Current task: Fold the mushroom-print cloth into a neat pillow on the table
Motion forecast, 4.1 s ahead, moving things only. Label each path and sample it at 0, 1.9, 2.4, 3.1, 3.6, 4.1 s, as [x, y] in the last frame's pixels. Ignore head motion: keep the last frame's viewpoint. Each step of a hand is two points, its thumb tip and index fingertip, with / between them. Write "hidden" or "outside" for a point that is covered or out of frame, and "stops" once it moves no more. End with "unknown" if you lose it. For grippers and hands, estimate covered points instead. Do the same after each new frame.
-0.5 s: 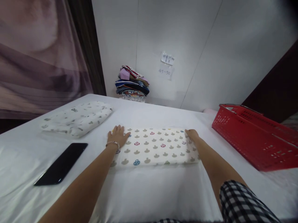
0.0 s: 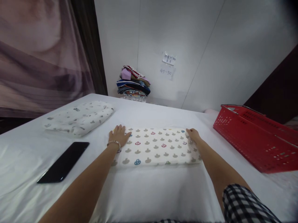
left hand: [130, 132]/[124, 127] [130, 132]/[124, 127] [130, 132]/[125, 127] [118, 146]/[114, 138] [111, 147]/[108, 144] [112, 149]/[106, 146]
right hand: [187, 129]/[188, 132] [181, 132]/[182, 129] [194, 139]/[193, 138] [200, 150]/[198, 147] [197, 148]/[199, 155] [196, 149]/[199, 154]

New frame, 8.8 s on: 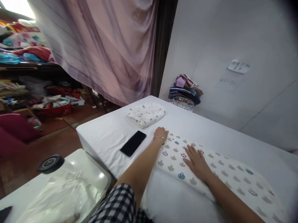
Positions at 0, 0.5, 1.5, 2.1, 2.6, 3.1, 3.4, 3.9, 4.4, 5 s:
mushroom-print cloth: [207, 167] [200, 164] [201, 166] [203, 168] [202, 168] [201, 170] [200, 171] [199, 170] [199, 169] [196, 171]
left hand: [167, 131]/[165, 131] [165, 132]/[165, 132] [166, 131]/[166, 131] [166, 130]/[165, 131] [167, 130]/[167, 128] [179, 139]/[176, 133] unknown
right hand: [184, 159]/[184, 148] [181, 140]/[179, 137] [173, 133]/[171, 133] [184, 137]/[183, 139] [184, 137]/[183, 137] [191, 140]/[189, 139] [207, 146]/[204, 146] [214, 149]/[211, 148] [225, 154]/[221, 153] [248, 165]/[245, 165]

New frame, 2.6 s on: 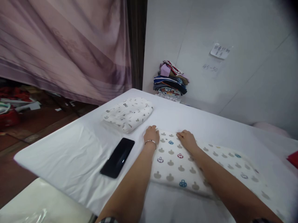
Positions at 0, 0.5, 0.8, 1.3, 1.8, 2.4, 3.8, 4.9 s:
mushroom-print cloth: [201, 166] [199, 167] [198, 167] [196, 166] [196, 165] [192, 165] [195, 164] [195, 165]
left hand: [158, 131]/[158, 128] [173, 139]/[168, 131] unknown
right hand: [178, 134]/[176, 134] [185, 136]/[183, 136] [202, 140]/[198, 139] [209, 142]/[204, 141] [218, 145]/[213, 143] [237, 150]/[234, 150] [240, 149]/[238, 150] [233, 156]/[235, 150]

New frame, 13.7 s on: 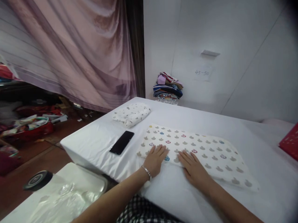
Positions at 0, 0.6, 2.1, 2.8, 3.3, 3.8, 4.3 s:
mushroom-print cloth: [189, 151] [189, 151] [180, 148] [179, 150] [182, 151] stops
left hand: [160, 160]/[168, 150] [137, 152]/[147, 144] [159, 146]/[157, 137] [160, 134]/[157, 127] [162, 134]/[158, 128] [158, 134]/[154, 128] [157, 143]/[154, 134]
right hand: [188, 167]/[177, 156] [218, 176]/[208, 159] [201, 147]/[203, 138] [208, 140]/[210, 135] [220, 145]/[223, 140] [224, 154]/[226, 146] [215, 166]/[215, 154]

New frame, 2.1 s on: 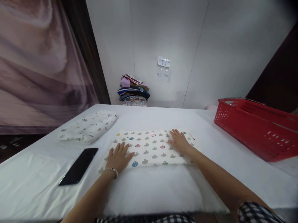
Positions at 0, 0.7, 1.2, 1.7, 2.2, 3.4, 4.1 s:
left hand: [131, 154]/[128, 145] [131, 141]/[127, 134] [133, 141]/[128, 135] [128, 142]/[124, 137] [128, 152]/[124, 143] [141, 169]/[138, 154] [138, 151]/[134, 143]
right hand: [169, 141]/[170, 132] [174, 133]/[175, 128] [183, 134]/[184, 130] [186, 140]/[187, 134] [182, 152]/[181, 143] [151, 178]/[147, 161] [134, 141]/[135, 134]

